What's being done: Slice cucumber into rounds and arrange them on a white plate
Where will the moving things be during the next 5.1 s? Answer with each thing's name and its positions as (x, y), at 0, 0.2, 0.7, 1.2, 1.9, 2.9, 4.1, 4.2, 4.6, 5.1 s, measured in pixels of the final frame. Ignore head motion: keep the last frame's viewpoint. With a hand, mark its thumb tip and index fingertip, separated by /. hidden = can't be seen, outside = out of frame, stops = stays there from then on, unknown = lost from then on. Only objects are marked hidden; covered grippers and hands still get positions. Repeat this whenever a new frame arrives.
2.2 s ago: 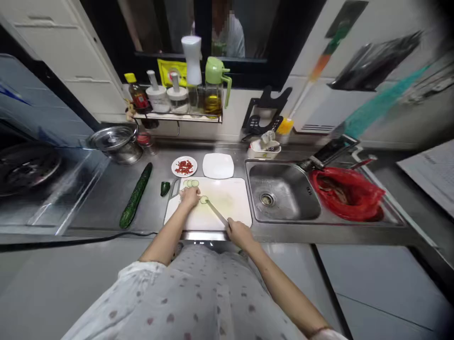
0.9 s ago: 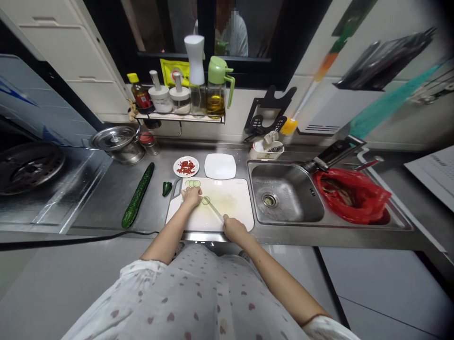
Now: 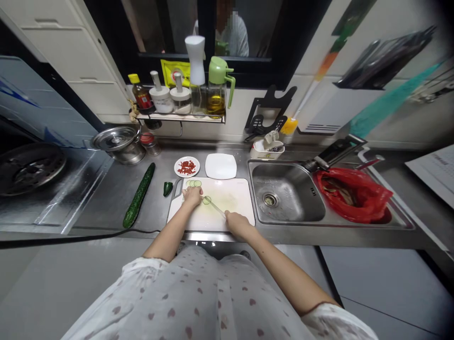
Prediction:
kitchen knife: (220, 210) (220, 208) (220, 207) (222, 207) (231, 199) stops
round cucumber slice: (206, 200) (206, 200) (206, 200) (206, 200) (206, 200) (201, 203) hidden hidden hidden (183, 206)
round cucumber slice: (198, 184) (198, 184) (198, 184) (198, 184) (198, 184) (198, 184) (198, 184) (198, 184) (199, 187) (209, 198)
left hand: (203, 197)/(202, 195) (203, 197)/(202, 195) (203, 196)/(201, 194) (203, 197)/(202, 195) (202, 197)/(203, 195) (199, 202)/(199, 201) (195, 189)/(193, 182) (196, 186)/(194, 180) (196, 187)/(197, 184) (205, 197)/(205, 195)
right hand: (231, 220)/(226, 218) (232, 218)/(227, 216) (234, 215)/(228, 214) (234, 216)/(230, 216) (235, 209)/(238, 209) stops

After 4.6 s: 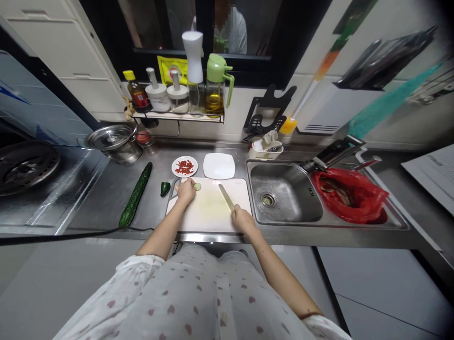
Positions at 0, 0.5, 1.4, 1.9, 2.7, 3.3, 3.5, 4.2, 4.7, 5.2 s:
kitchen knife: (228, 200) (228, 199) (227, 211) (221, 216) (218, 214) (217, 211) (216, 210) (216, 208) stops
round cucumber slice: (197, 187) (206, 198) stops
left hand: (194, 187)/(194, 184) (203, 198)/(203, 196) (199, 196)/(201, 196) stops
right hand: (234, 211)/(234, 211) (235, 211)/(234, 211) (234, 221)/(236, 223) (230, 227)/(230, 227) (229, 227)/(226, 225) (227, 222)/(223, 220) (227, 221)/(223, 219) (230, 214)/(225, 214) (229, 212)/(226, 211) (233, 212)/(228, 211)

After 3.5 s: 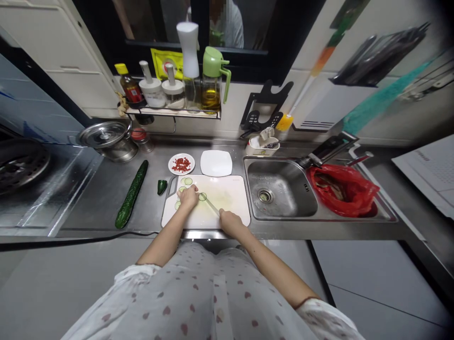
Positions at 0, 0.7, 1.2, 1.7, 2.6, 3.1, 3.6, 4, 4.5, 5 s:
kitchen knife: (214, 207) (214, 205) (215, 204) (215, 202) (224, 198) stops
round cucumber slice: (202, 196) (202, 196) (202, 196) (202, 196) (202, 196) (204, 195) (205, 209) (180, 209) stops
left hand: (198, 193)/(197, 191) (198, 193)/(197, 191) (197, 193)/(197, 191) (198, 193)/(197, 191) (197, 193)/(197, 191) (201, 195)/(200, 194) (205, 208)/(201, 209) (178, 207)/(176, 206) (176, 208)/(175, 207) (184, 196)/(183, 193)
right hand: (224, 218)/(221, 216) (227, 211)/(222, 210) (227, 209)/(223, 208) (231, 209)/(226, 207) (228, 209)/(229, 209) stops

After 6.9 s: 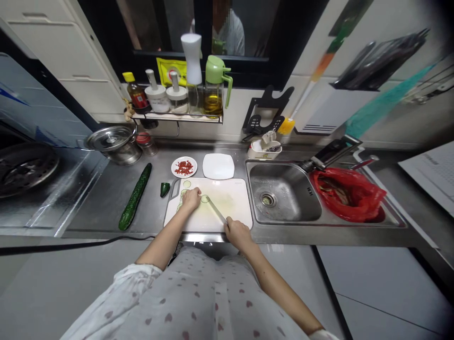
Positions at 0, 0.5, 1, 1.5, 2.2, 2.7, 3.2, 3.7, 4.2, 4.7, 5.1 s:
kitchen knife: (219, 213) (219, 214) (217, 214) (216, 212) (215, 210) (217, 214) (215, 210) (215, 207) (218, 209) (229, 202) (227, 203)
right hand: (227, 224)/(227, 225) (228, 227)/(227, 227) (228, 228)/(225, 226) (225, 224)/(222, 221) (225, 222)/(221, 219) (229, 230)/(226, 226) (226, 222)/(221, 219) (229, 215)/(224, 214) (228, 218)/(226, 217) (233, 214)/(234, 215) (232, 214)/(233, 214)

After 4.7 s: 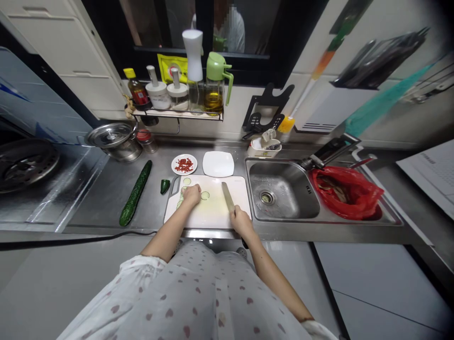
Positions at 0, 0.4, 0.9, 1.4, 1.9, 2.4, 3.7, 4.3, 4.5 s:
round cucumber slice: (205, 195) (206, 195) (205, 202) (180, 209) (180, 212) stops
round cucumber slice: (186, 181) (186, 181) (186, 181) (186, 181) (186, 181) (186, 181) hidden (190, 182) (202, 193)
left hand: (199, 192)/(200, 192) (204, 194)/(203, 192) (204, 199)/(202, 197) (178, 207)/(177, 204) (177, 209)/(176, 206) (176, 210)/(176, 207) (186, 180)/(190, 178) (187, 180)/(189, 180) (198, 190)/(200, 189)

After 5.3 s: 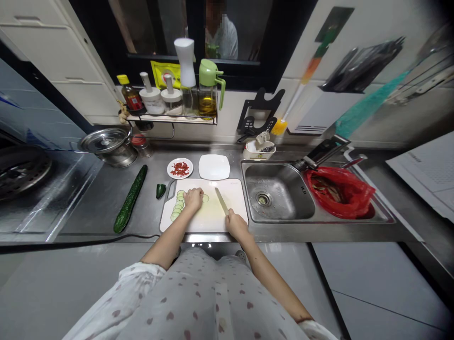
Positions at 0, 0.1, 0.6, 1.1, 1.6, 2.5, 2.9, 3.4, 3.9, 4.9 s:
kitchen knife: (223, 203) (223, 203) (223, 216) (214, 212) (214, 211) (213, 208) (212, 208) (214, 205) (214, 204) (220, 210)
right hand: (228, 216)/(228, 215) (228, 216)/(229, 215) (230, 228)/(230, 229) (221, 224)/(222, 224) (224, 225)/(221, 223) (222, 221)/(219, 219) (222, 222)/(219, 219) (225, 215)/(221, 214) (228, 212)/(223, 212) (234, 224)/(229, 220)

